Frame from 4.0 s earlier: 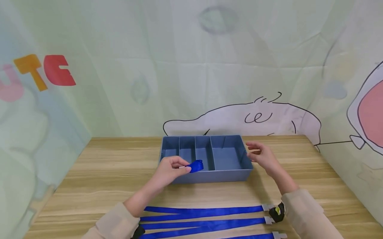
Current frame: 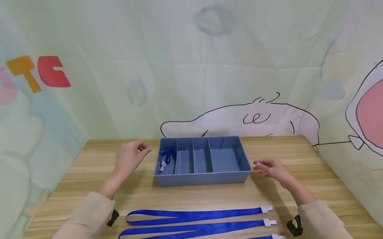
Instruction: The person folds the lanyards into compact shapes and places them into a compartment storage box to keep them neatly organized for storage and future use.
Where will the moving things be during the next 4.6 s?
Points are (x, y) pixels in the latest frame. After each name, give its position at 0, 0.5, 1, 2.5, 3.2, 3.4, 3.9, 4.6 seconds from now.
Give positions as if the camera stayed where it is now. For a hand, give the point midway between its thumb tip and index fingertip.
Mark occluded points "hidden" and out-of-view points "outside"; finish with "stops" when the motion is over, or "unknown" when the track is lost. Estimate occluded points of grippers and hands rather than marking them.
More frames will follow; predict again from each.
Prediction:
blue lanyard with white clip: (198, 215) (198, 215) (198, 215) (198, 197) (193, 188) (193, 187) (195, 189) (200, 191)
left hand: (145, 150) (132, 192) (135, 207) (127, 194) (115, 183) (117, 182) (117, 187) (122, 190)
right hand: (246, 163) (251, 192) (248, 206) (256, 197) (257, 188) (256, 187) (257, 187) (262, 186)

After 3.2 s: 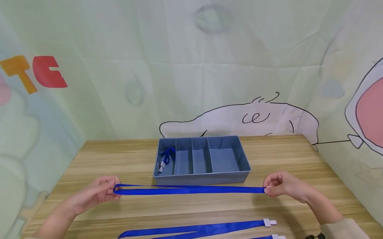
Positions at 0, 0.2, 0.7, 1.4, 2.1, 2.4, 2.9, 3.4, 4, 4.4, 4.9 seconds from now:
blue lanyard with white clip: (193, 189) (193, 188) (194, 190) (199, 192) (200, 190) (202, 189) (206, 185) (208, 192) (209, 197) (212, 199) (216, 202)
left hand: (113, 184) (115, 183) (116, 189) (120, 191) (123, 191) (126, 186) (135, 178) (149, 173) (163, 172) (180, 169) (198, 170)
right hand: (257, 189) (256, 187) (257, 187) (263, 187) (264, 183) (265, 178) (266, 169) (259, 165) (246, 163) (232, 163) (220, 168)

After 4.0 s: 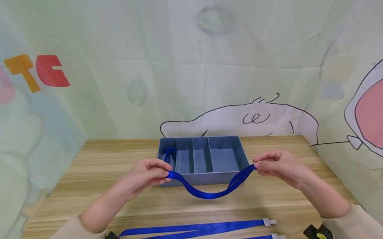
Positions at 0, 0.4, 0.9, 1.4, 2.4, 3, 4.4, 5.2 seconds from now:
blue lanyard with white clip: (210, 196) (212, 198) (217, 201) (219, 193) (221, 193) (214, 186) (214, 190) (211, 180)
left hand: (165, 171) (181, 168) (199, 169) (209, 174) (211, 178) (206, 172) (182, 170) (174, 175)
right hand: (247, 163) (233, 163) (221, 167) (211, 174) (209, 158) (206, 178) (242, 211) (236, 178)

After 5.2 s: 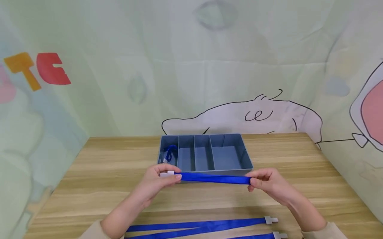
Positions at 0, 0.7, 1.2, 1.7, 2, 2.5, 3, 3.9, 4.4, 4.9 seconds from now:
left hand: (175, 173) (173, 176) (173, 179) (180, 177) (185, 177) (195, 175) (204, 177) (206, 174) (201, 174) (198, 172)
right hand: (238, 177) (240, 175) (239, 176) (233, 177) (232, 176) (223, 175) (214, 177) (206, 176) (207, 181) (209, 178)

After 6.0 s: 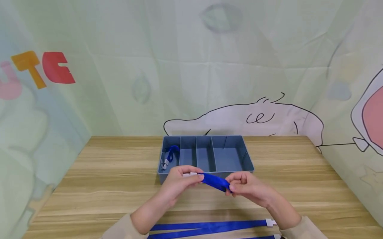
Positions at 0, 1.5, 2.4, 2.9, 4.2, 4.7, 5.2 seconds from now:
left hand: (197, 174) (196, 176) (200, 178) (204, 177) (209, 177) stops
right hand: (219, 185) (219, 180) (221, 181) (220, 179) (212, 178) (210, 175) (211, 173)

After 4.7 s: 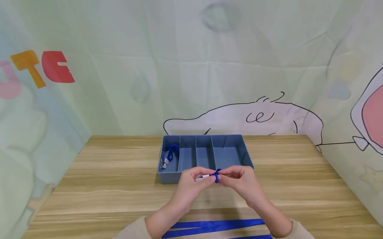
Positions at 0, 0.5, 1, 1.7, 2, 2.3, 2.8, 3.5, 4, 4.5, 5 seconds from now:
blue lanyard with white clip: (216, 176) (215, 175) (215, 184) (211, 188) (209, 186) (204, 183) (202, 181) (199, 172) (194, 160) (191, 152) (189, 147)
left hand: (208, 173) (208, 174) (205, 182) (202, 188) (199, 185) (194, 182) (191, 180) (188, 171) (184, 161) (182, 154) (180, 149)
right hand: (210, 174) (211, 172) (211, 182) (208, 185) (215, 176) (233, 159) (241, 150) (238, 152) stops

